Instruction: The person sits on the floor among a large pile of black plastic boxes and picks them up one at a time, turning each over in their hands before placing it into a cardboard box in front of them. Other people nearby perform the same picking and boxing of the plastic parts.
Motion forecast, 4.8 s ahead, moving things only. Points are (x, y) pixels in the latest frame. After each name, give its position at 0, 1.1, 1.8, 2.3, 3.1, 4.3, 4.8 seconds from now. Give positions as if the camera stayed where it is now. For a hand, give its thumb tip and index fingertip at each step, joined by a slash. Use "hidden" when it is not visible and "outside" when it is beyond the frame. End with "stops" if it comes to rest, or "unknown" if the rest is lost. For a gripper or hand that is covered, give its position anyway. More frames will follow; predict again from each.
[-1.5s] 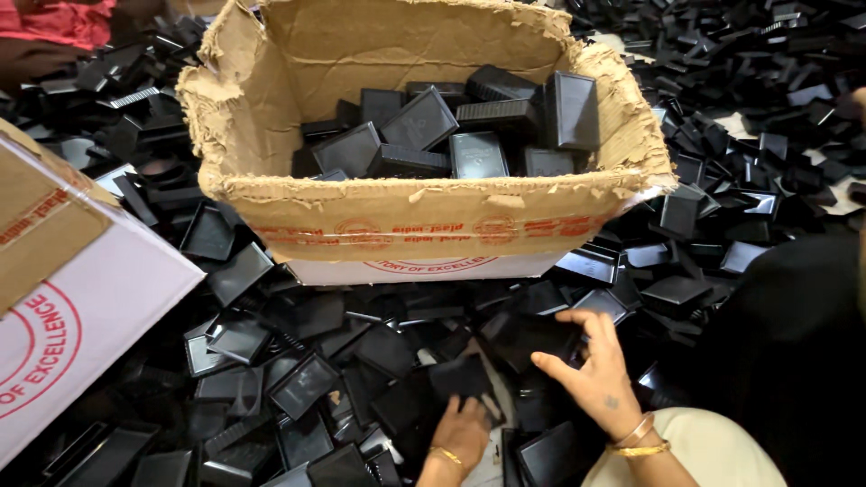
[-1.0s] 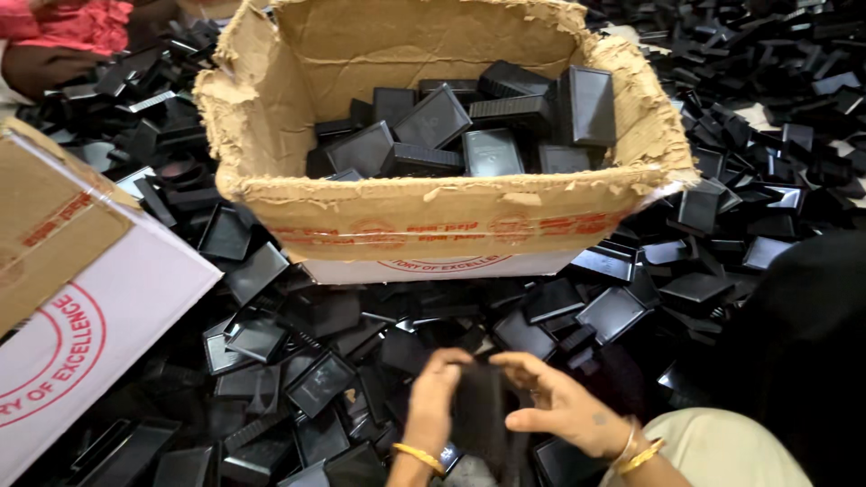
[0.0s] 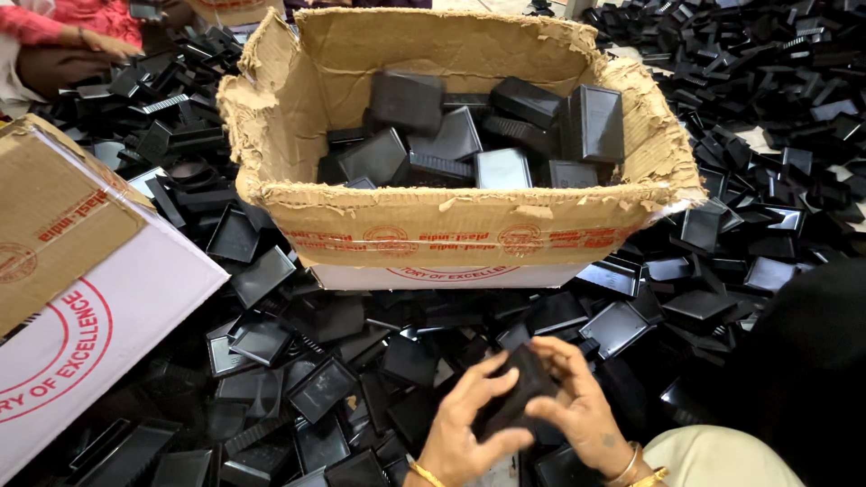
black plastic box: (521, 392) (503, 105) stops
black plastic box: hidden (532, 349) (533, 389) (530, 359) (533, 409) hidden (525, 169)
left hand: (523, 438)/(511, 380) (416, 387)/(423, 343) (475, 400)/(466, 358) (466, 398)/(460, 379) (546, 418)/(520, 382) (420, 392)/(407, 362) (405, 389)/(402, 373)
right hand: (528, 403)/(536, 339) (523, 417)/(512, 393) (540, 414)/(537, 355) (542, 400)/(546, 341) (574, 362)/(537, 355) (500, 359)/(489, 340) (519, 422)/(504, 386)

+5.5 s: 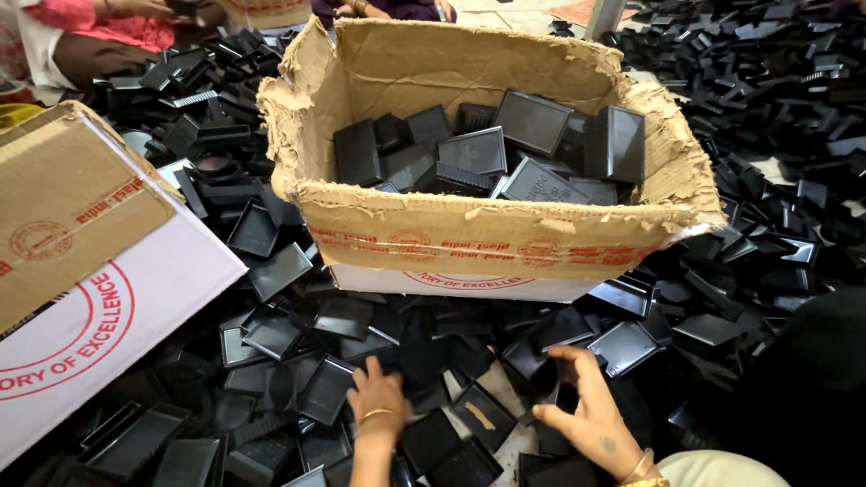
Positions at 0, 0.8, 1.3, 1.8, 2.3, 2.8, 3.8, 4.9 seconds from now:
black plastic box: (547, 384) (504, 401) (513, 379) (542, 246) (575, 100) stops
black plastic box: hidden hidden hidden hidden (535, 367) (485, 349) (490, 368) (486, 374)
left hand: (398, 388)/(395, 381) (510, 433)/(494, 390) (492, 406)/(484, 365) (442, 371)/(439, 357) (482, 438)/(496, 414) (495, 380)/(470, 346) (474, 396)/(466, 352) (469, 406)/(469, 359)
right hand: (538, 410)/(551, 353) (519, 432)/(518, 347) (539, 383)/(534, 352) (520, 366)/(530, 342) (543, 402)/(540, 384) (503, 382)/(503, 377) (529, 398)/(522, 372) (506, 400)/(527, 334)

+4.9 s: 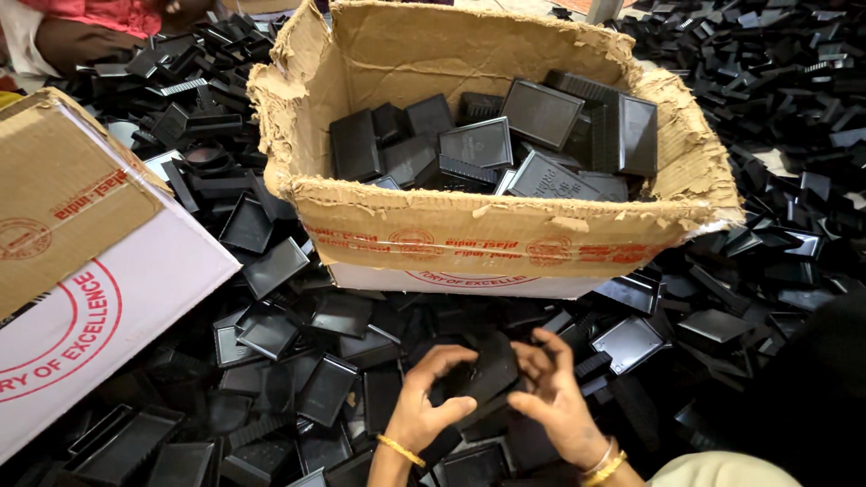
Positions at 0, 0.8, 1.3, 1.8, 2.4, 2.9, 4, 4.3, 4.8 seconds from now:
black plastic box: (487, 372) (506, 375) (514, 351) (547, 269) (592, 157) stops
black plastic box: hidden hidden hidden hidden (520, 375) (487, 366) (521, 370) (507, 368) (528, 239)
left hand: (471, 407)/(471, 359) (491, 423)/(488, 366) (495, 386)/(481, 353) (437, 395)/(433, 378) (432, 381)/(408, 358) (475, 404)/(465, 355) (518, 424)/(499, 355) (491, 393)/(477, 353) (478, 433)/(480, 398)
right hand: (509, 401)/(530, 332) (540, 414)/(556, 312) (551, 355)/(544, 316) (559, 281)/(568, 259) (511, 408)/(534, 389) (518, 384)/(535, 328) (561, 346)/(567, 304) (538, 365)/(529, 337) (538, 394)/(527, 366)

